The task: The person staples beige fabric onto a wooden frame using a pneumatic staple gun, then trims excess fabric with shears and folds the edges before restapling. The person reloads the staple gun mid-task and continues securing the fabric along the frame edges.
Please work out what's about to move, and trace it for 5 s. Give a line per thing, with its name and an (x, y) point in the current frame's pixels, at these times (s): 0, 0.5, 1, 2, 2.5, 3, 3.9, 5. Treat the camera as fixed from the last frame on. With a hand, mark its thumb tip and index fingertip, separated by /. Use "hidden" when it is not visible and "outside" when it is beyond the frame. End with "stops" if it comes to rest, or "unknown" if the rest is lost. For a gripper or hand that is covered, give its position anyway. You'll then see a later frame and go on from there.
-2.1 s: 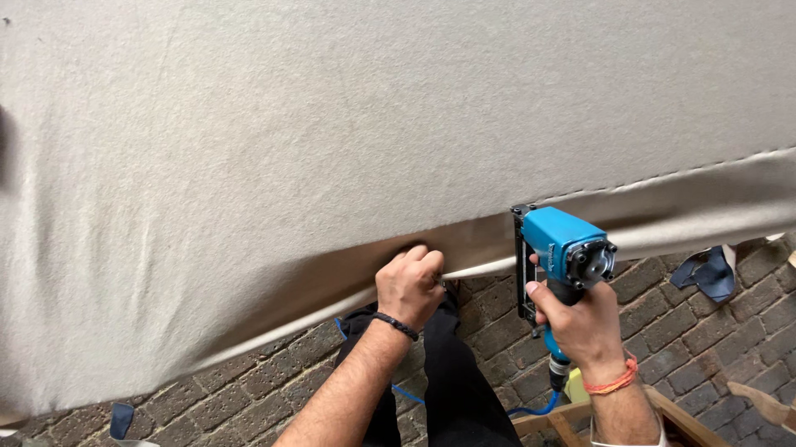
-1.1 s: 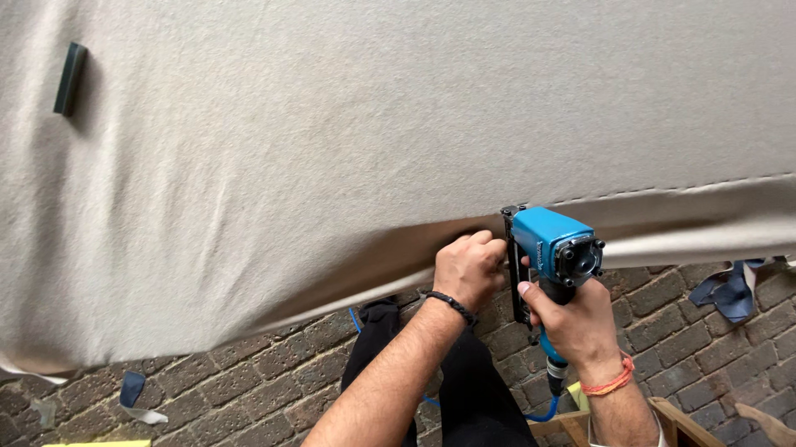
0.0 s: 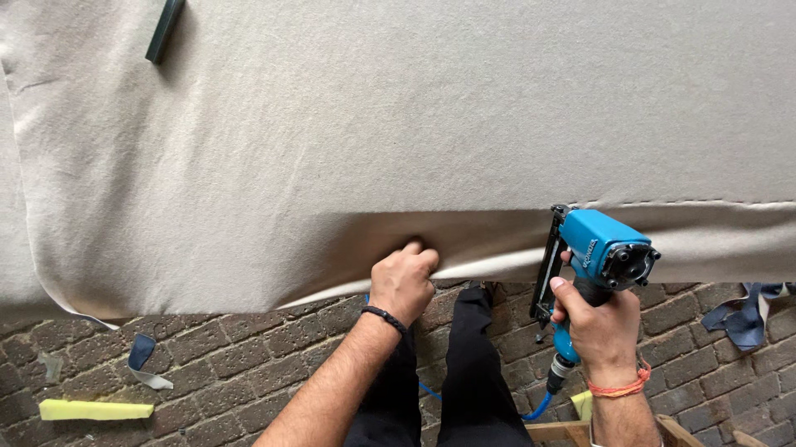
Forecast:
blue pneumatic staple gun: (592, 263) (543, 261) (479, 254) (462, 264) (443, 268) (384, 262) (352, 267) (338, 241)
beige fabric sheet: (417, 143) (407, 143) (389, 144) (373, 144) (367, 148) (365, 155) (328, 160) (328, 160)
left hand: (420, 270)/(427, 271) (422, 270)/(428, 275) (434, 270)/(436, 272) (352, 271)/(356, 271) (350, 285)/(354, 282) (354, 290)/(357, 283) (286, 279)/(286, 229) (274, 294)/(272, 260)
right hand: (557, 283)/(561, 260) (513, 284)/(514, 266) (452, 283)/(456, 264) (424, 280)/(434, 256) (410, 285)/(418, 269) (354, 289)/(363, 271) (318, 292)/(330, 266) (327, 282)/(342, 269)

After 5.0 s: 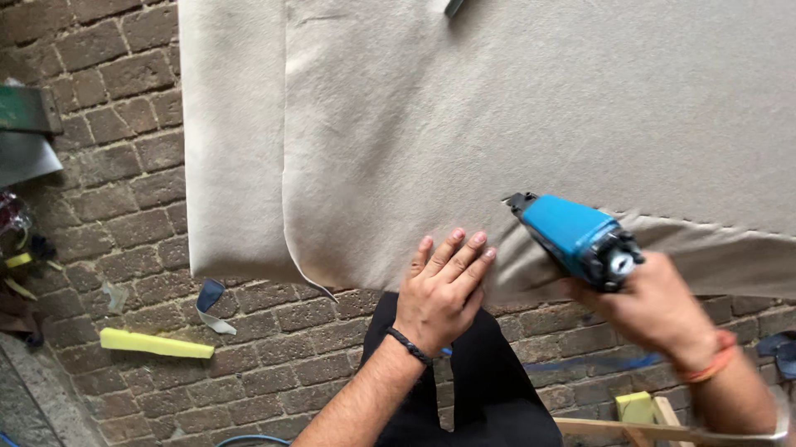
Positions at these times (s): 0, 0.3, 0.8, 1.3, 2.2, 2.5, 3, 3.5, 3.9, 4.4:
blue pneumatic staple gun: (577, 242) (571, 235) (567, 243) (555, 295) (635, 252) (620, 256) (563, 266) (560, 273) (558, 273) (555, 259)
left hand: (481, 284)/(493, 250) (497, 293)/(507, 254) (488, 308)/(497, 287) (450, 309)/(459, 318) (507, 270)/(500, 225) (515, 243)/(517, 204) (482, 256)/(502, 227) (481, 261)/(503, 232) (475, 260)/(494, 238) (471, 261)/(488, 241)
right hand: (564, 285)/(573, 272) (588, 266)/(588, 243) (583, 275)/(591, 259) (583, 322)/(558, 289) (609, 295)/(620, 289) (588, 297)/(597, 290) (528, 299)/(535, 302) (523, 308)/(529, 310) (523, 302)/(535, 303) (526, 300)/(539, 298)

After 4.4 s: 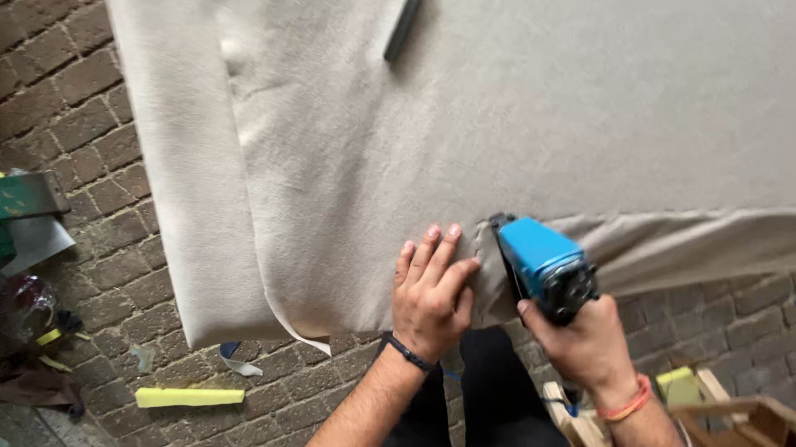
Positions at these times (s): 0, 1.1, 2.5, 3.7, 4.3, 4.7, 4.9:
blue pneumatic staple gun: (545, 269) (640, 298) (688, 307) hidden (414, 165) outside outside
left hand: (460, 285)/(473, 263) (521, 232)/(511, 168) (517, 227)/(500, 172) outside/(315, 408) (334, 235)/(323, 154) (490, 118)/(495, 34) (525, 132)/(496, 45)
right hand: (523, 315)/(536, 311) (578, 325)/(583, 322) (603, 321)/(608, 321) (644, 419)/(639, 420) (682, 214)/(673, 199) outside outside

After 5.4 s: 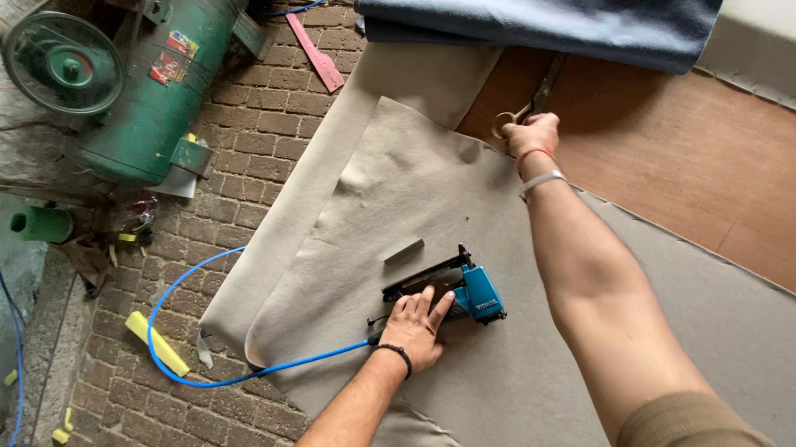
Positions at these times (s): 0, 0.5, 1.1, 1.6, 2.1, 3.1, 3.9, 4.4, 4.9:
blue pneumatic staple gun: (450, 296) (458, 315) (478, 369) hidden hidden hidden hidden hidden hidden
large metal shears: (537, 99) (605, 372) outside outside outside outside outside outside outside
beige fabric sheet: (510, 323) (510, 323) (510, 323) (510, 323) outside outside outside outside outside
left hand: (439, 347)/(449, 291) (432, 312)/(441, 268) outside outside outside outside outside outside outside
right hand: (502, 124)/(527, 118) (588, 411)/(585, 416) outside outside outside outside outside outside outside

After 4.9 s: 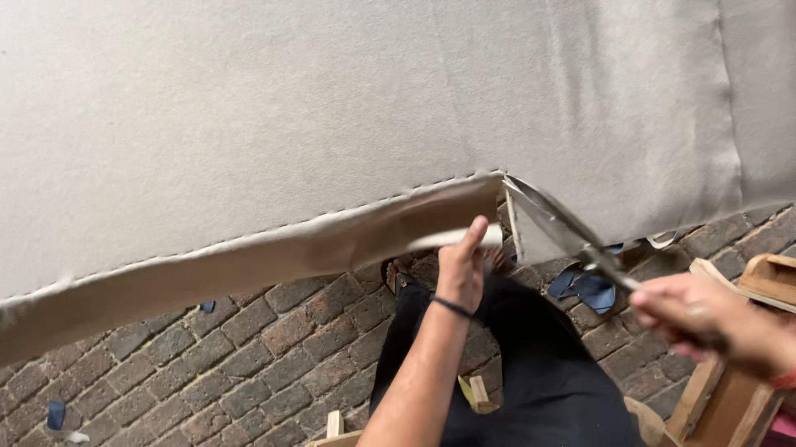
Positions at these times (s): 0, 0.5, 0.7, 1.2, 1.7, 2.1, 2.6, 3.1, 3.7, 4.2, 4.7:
large metal shears: (597, 255) (639, 183) (640, 172) (636, 135) (614, 131) (589, 144) (542, 157) (436, 181) (266, 227) (296, 210) (296, 208)
beige fabric sheet: (373, 137) (428, 104) (429, 111) (451, 121) (446, 116) (449, 113) (421, 94) (398, 96) (293, 100) (214, 135) (163, 152)
left hand: (481, 221)/(479, 231) (481, 197)/(497, 203) (483, 202)/(486, 205) (494, 200)/(496, 200) (490, 199)/(488, 197) (490, 199)/(491, 197) (491, 196)/(489, 194) (501, 197)/(493, 189) (511, 183)/(479, 177) (253, 257)/(247, 265) (257, 266)/(297, 273)
right hand: (637, 295)/(659, 326) (706, 178)/(761, 178) (690, 186)/(729, 174) (693, 142)/(734, 119) (664, 124)/(711, 98) (647, 149)/(676, 126) (594, 164)/(618, 149) (474, 178)/(504, 171) (282, 226)/(317, 213) (320, 214)/(353, 201) (316, 211)/(349, 200)

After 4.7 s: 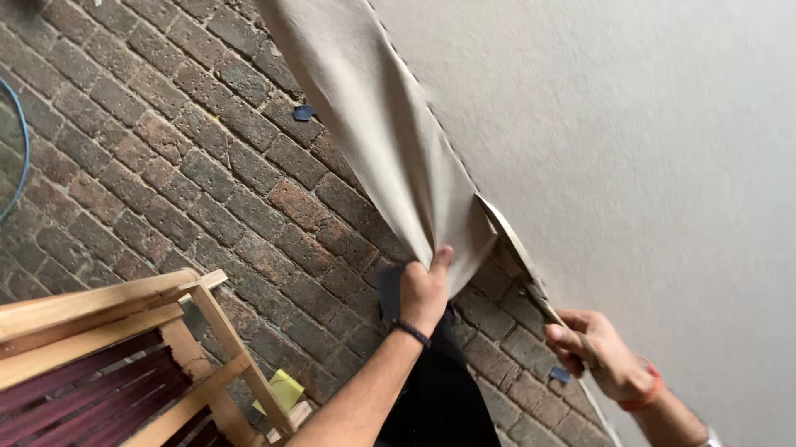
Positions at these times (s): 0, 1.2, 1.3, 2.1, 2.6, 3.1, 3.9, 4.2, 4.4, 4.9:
large metal shears: (531, 288) (380, 24) (380, 26) (401, 60) (395, 53) outside outside outside outside outside
beige fabric sheet: (585, 174) outside outside outside outside outside outside outside outside outside
left hand: (449, 249)/(445, 283) (411, 246)/(397, 232) (375, 188)/(355, 188) (307, 2)/(317, 53) (320, 14)/(323, 59) (311, 5)/(318, 34) (304, 12)/(312, 40) (305, 18)/(312, 51) (301, 12)/(306, 40) (304, 24)/(309, 41)
right hand: (549, 326)/(559, 347) (382, 44)/(412, 74) (386, 45)/(412, 76) (401, 80)/(414, 119) (391, 69)/(405, 105) (360, 3)/(376, 41) outside/(352, 6) outside outside outside/(341, 0)

